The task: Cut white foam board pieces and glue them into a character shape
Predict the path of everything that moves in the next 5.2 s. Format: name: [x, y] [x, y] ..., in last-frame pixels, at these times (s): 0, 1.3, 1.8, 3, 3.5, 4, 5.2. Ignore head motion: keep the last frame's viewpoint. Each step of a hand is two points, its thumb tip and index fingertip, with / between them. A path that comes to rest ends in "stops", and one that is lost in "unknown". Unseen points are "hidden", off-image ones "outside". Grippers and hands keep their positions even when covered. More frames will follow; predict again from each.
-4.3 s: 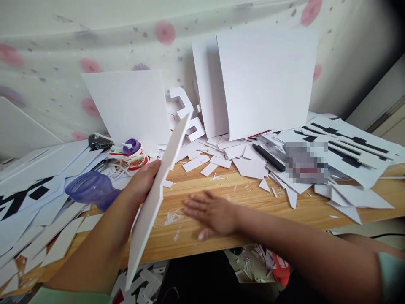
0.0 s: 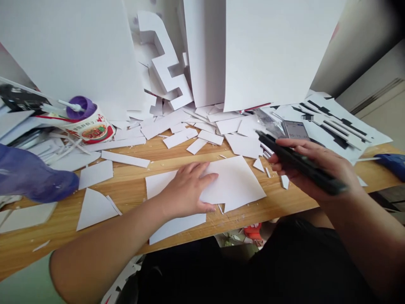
notched white foam board piece: [204, 194] [190, 197] [189, 198] [188, 198] [184, 197] [184, 189] [189, 197]
black utility knife: [301, 164] [278, 214] [259, 227] [250, 235] [250, 234] [245, 232] [254, 242]
left hand: [215, 209]/[216, 175] [202, 201]/[206, 174] [202, 205]/[205, 174] [203, 203]/[212, 180] [200, 201]/[210, 180] [198, 199]/[208, 179] [206, 203]/[214, 179]
right hand: [294, 145]/[278, 142] [249, 210]/[244, 187] [236, 217]/[224, 200] [229, 215]/[216, 202] [229, 216]/[217, 202] [223, 221]/[216, 204] [233, 222]/[221, 210]

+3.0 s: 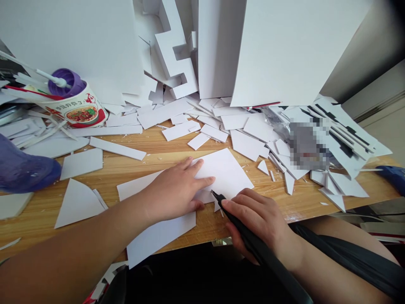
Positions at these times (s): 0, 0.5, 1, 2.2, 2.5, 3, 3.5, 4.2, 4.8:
notched white foam board piece: [187, 197] [182, 195] [182, 187] [188, 196] [188, 195] [188, 195] [188, 195] [188, 198] [189, 191]
black utility knife: [259, 249] [258, 247] [249, 242] [263, 256] [266, 261] [271, 272] [274, 282] [282, 282] [298, 242]
right hand: [234, 221]/[221, 207] [233, 223]/[222, 207] [226, 228]/[220, 208] [237, 229]/[226, 216] [238, 234]/[229, 217] [243, 243]/[233, 225] [247, 252]/[236, 234] [246, 247]/[238, 232] [272, 232]/[268, 217]

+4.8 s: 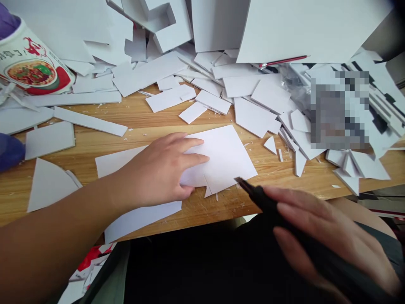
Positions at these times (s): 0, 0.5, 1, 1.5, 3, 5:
notched white foam board piece: [177, 175] [174, 177] [173, 180] [173, 180] [172, 179] [195, 200]
black utility knife: [307, 245] [296, 241] [286, 236] [277, 235] [294, 281] hidden
left hand: [191, 183]/[206, 161] [192, 187]/[213, 174] [191, 185]/[215, 179] [195, 185]/[215, 178] [192, 185]/[213, 178] [180, 233]/[221, 212]
right hand: [271, 225]/[269, 213] [248, 204]/[248, 189] [243, 202]/[240, 188] [242, 202]/[236, 191] [255, 235]/[249, 225] unknown

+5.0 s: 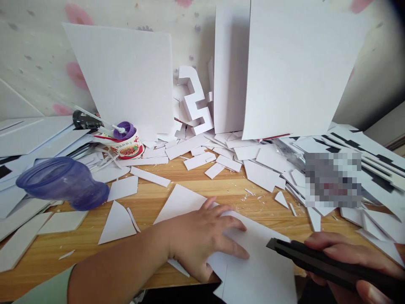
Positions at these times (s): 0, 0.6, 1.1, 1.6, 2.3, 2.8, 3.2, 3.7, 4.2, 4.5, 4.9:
notched white foam board piece: [225, 245] [203, 213] stops
black utility knife: hidden [349, 271] [304, 249] [298, 249] [294, 250] [297, 247] [306, 251] [328, 260] [357, 275] [367, 281] [335, 252]
left hand: [213, 280]/[249, 261] [200, 226]/[225, 223] [214, 228]/[226, 216] [215, 237]/[228, 215] [215, 233]/[235, 223] [216, 232]/[234, 223] [215, 230]/[234, 222] [215, 231]/[234, 221] [217, 230]/[233, 221] [215, 230]/[234, 222] [213, 229]/[234, 242]

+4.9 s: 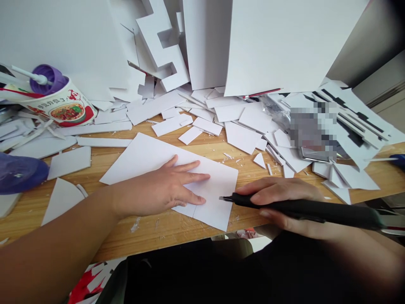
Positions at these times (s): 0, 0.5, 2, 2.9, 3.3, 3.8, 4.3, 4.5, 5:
notched white foam board piece: [172, 180] [171, 180] [169, 178] [178, 189] [180, 187] [184, 174] [185, 162] stops
black utility knife: [304, 209] [274, 198] [321, 208] [261, 202] [264, 200] [279, 188] [285, 178] [277, 176] [277, 182]
small rectangular foam offcut: hidden hidden hidden hidden hidden hidden [237, 175] [239, 177] [243, 190]
left hand: [182, 197]/[205, 206] [187, 199]/[206, 209] [183, 199]/[203, 207] [182, 223]/[209, 170] [171, 217]/[200, 170] [175, 196]/[196, 154] [175, 182]/[190, 141] [176, 180]/[190, 140] [175, 183]/[187, 136]
right hand: [263, 213]/[253, 204] [242, 207]/[231, 199] [284, 219]/[277, 211] [240, 205]/[240, 200] [242, 208]/[241, 205] [252, 195]/[252, 189] [259, 181]/[260, 171] [252, 179]/[264, 181] [257, 193]/[261, 186]

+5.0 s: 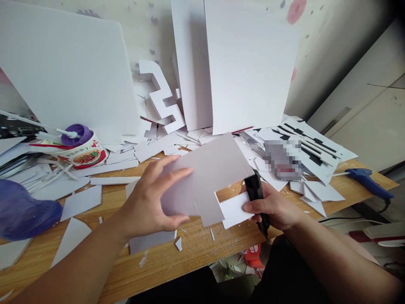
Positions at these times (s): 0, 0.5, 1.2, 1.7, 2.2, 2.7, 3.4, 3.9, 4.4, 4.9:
notched white foam board piece: [190, 189] [189, 183] [176, 183] [176, 180] [187, 183] [195, 187] [196, 186] [187, 179] [190, 184] [191, 188]
black utility knife: [258, 201] [301, 163] [251, 213] [253, 217] [255, 206] [242, 230] [236, 239] [236, 255] [236, 205] [234, 206]
left hand: [183, 210]/[191, 172] [184, 207]/[188, 168] [182, 197]/[183, 162] [182, 193]/[182, 161] [184, 215]/[187, 166] [186, 229]/[195, 173] [184, 231]/[193, 172] [180, 221]/[187, 169] [185, 216]/[192, 172] [189, 226]/[195, 176]
right hand: [245, 211]/[249, 206] [303, 142]/[279, 153] [248, 220]/[233, 209] [265, 220]/[250, 220] [265, 224]/[242, 205] [236, 227]/[238, 240] [232, 238]/[237, 253] [233, 254]/[236, 266] [240, 214]/[220, 197] [235, 216]/[217, 198]

